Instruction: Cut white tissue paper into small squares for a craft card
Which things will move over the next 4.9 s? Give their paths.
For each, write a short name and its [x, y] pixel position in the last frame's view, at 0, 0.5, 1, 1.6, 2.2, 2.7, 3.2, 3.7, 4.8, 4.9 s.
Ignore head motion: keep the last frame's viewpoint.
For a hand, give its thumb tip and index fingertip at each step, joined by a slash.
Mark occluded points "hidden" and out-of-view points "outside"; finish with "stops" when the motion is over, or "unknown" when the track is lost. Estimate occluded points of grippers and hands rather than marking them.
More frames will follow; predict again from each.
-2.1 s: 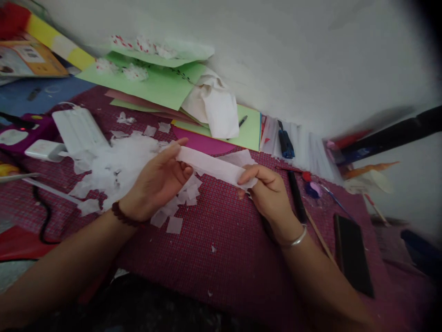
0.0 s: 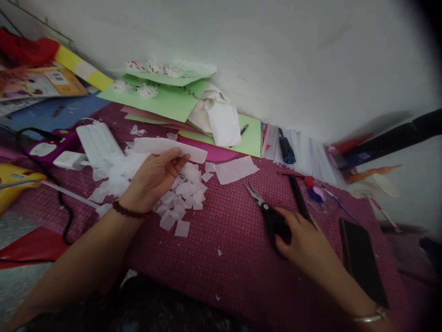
black-handled scissors: [269, 214] [237, 206] [231, 197] [231, 199] [232, 203] [233, 199] stops
white tissue paper strip: [170, 149] [173, 151] [173, 150] [190, 162] [198, 169] [210, 179] [205, 170] [210, 175] [212, 179] [210, 179]
left hand: [180, 151]/[173, 150] [182, 154]/[174, 152] [187, 154]/[178, 154] [203, 172]/[198, 165] [210, 182]/[203, 182] [219, 193]/[219, 190] [193, 154]/[210, 170] [214, 172]/[214, 182] [179, 142]/[205, 166] [180, 142]/[206, 165]
right hand: [280, 232]/[275, 208] [272, 237]/[237, 211] [270, 220]/[235, 206] [260, 218]/[235, 209] [257, 218]/[233, 221] [260, 210]/[235, 217] [258, 207]/[224, 205] [258, 206]/[224, 208] [258, 210]/[233, 224] [257, 211]/[234, 226]

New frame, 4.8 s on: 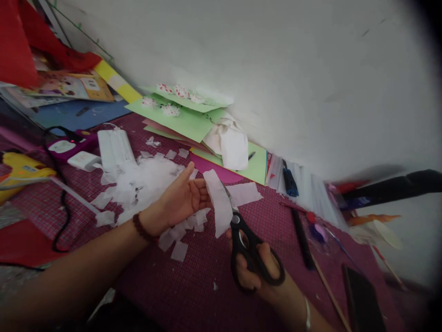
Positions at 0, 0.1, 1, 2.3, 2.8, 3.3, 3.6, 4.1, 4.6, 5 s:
black-handled scissors: [238, 226] [238, 226] [227, 225] [245, 221] [291, 188] [294, 196] [267, 221] [261, 210] [273, 213] [273, 213]
white tissue paper strip: [220, 202] [219, 202] [213, 212] [202, 191] [202, 215] [243, 244] stops
wide white tissue paper piece: [243, 194] [243, 194] [243, 194] [243, 194] [243, 194] [250, 198] [245, 194] [247, 195] [245, 202] [239, 205]
left hand: [196, 161]/[216, 188] [197, 162]/[217, 187] [220, 194]/[219, 200] [214, 188]/[212, 185] [234, 209]/[228, 211] [257, 195]/[260, 190] [246, 194]/[247, 190] [252, 196]/[252, 181] unknown
right hand: [264, 243]/[236, 254] [263, 244]/[236, 257] [264, 244]/[227, 244] [263, 250]/[246, 221] [305, 215]/[292, 210] [310, 215]/[302, 204] [290, 245]/[278, 231] [268, 229]/[264, 205] [257, 210]/[254, 204] [254, 209]/[252, 208]

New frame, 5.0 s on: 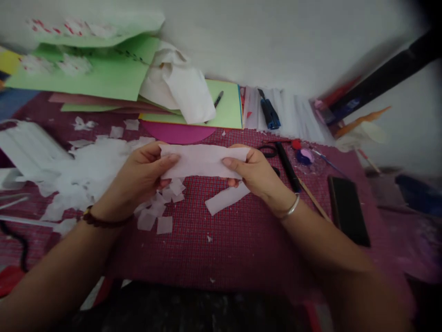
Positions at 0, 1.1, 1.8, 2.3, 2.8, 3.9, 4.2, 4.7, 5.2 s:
black-handled scissors: [261, 155] [261, 155] [261, 155] [251, 159] [251, 159] [237, 160] [196, 172] stops
wide white tissue paper piece: [204, 161] [194, 163] [182, 170] [145, 149] [105, 126] [118, 132] [117, 133] [118, 130] [133, 137]
left hand: [182, 157]/[177, 157] [176, 162]/[165, 156] [193, 168]/[192, 173] unknown
right hand: [221, 160]/[223, 159] [230, 171]/[227, 174] [208, 182]/[216, 178] [270, 171]/[256, 152] [264, 175]/[252, 152] [262, 191]/[228, 177] [229, 188]/[203, 182] [231, 179]/[206, 186] [221, 182]/[199, 185]

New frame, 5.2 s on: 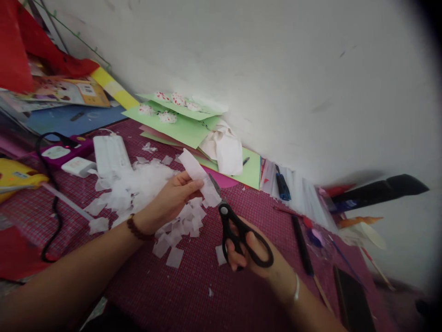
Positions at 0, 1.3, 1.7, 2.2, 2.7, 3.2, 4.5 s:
black-handled scissors: [228, 216] [233, 221] [230, 222] [230, 216] [228, 212] [224, 217] [279, 212]
wide white tissue paper piece: [200, 177] [207, 191] [208, 193] [212, 196] [213, 193] [204, 187] hidden
left hand: [206, 182]/[205, 181] [209, 197]/[215, 189] [199, 177]/[200, 179] [213, 192]/[210, 195] [214, 193]/[214, 192] [207, 178]/[204, 181] unknown
right hand: [250, 233]/[228, 229] [258, 232]/[229, 237] [256, 235]/[227, 237] [255, 232]/[225, 231] [248, 230]/[222, 226] [248, 235]/[220, 232] [289, 232]/[271, 212]

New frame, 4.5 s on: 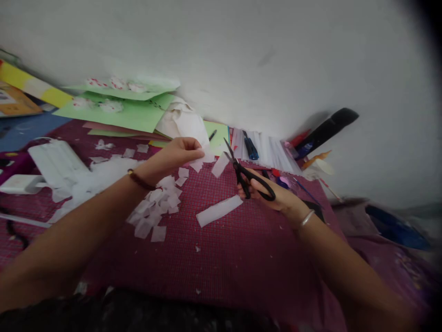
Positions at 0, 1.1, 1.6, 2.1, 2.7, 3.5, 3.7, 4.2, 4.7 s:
black-handled scissors: [239, 170] [215, 181] [215, 181] [179, 183] [181, 183] [179, 189] [180, 188] [178, 186] [180, 190]
wide white tissue paper piece: hidden [181, 185] [146, 153] [155, 162] [152, 171] [154, 169] [151, 171] [141, 167] [149, 179]
right hand: [248, 182]/[237, 172] [218, 193]/[212, 183] [212, 195]/[204, 178] [181, 201]/[177, 188] [184, 195]/[182, 191] [180, 208]/[177, 193] [180, 204]/[179, 196] [184, 203]/[180, 196] [180, 209]/[179, 197]

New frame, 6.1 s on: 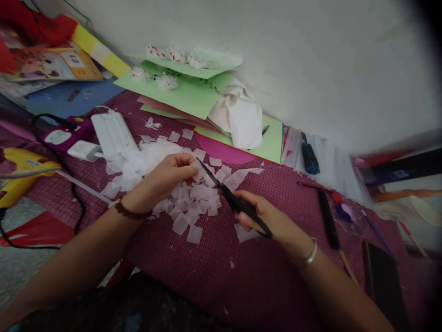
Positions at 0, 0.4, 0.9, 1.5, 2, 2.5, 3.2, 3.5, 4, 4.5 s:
black-handled scissors: [228, 194] [239, 186] [252, 182] [300, 161] [280, 170] [230, 192] [229, 188] [231, 185] [227, 193] [225, 193]
narrow white tissue paper strip: [239, 176] [239, 176] [239, 176] [263, 175] [238, 145] [190, 160] [197, 161] [197, 163] [187, 160] [185, 158]
left hand: [201, 173]/[193, 176] [187, 165]/[190, 158] [188, 159]/[192, 158] [261, 179]/[254, 171] [235, 148]/[226, 150] [198, 166]/[201, 152] [202, 166]/[204, 148] [196, 172]/[189, 176] [191, 166]/[182, 172] [188, 162]/[185, 168]
right hand: [234, 219]/[224, 203] [265, 210]/[232, 206] [284, 205]/[246, 202] [310, 167]/[290, 174] [297, 194]/[274, 184] [241, 222]/[225, 192] [241, 211]/[226, 192] [242, 211]/[227, 191] [237, 222]/[222, 194] [231, 224]/[219, 196]

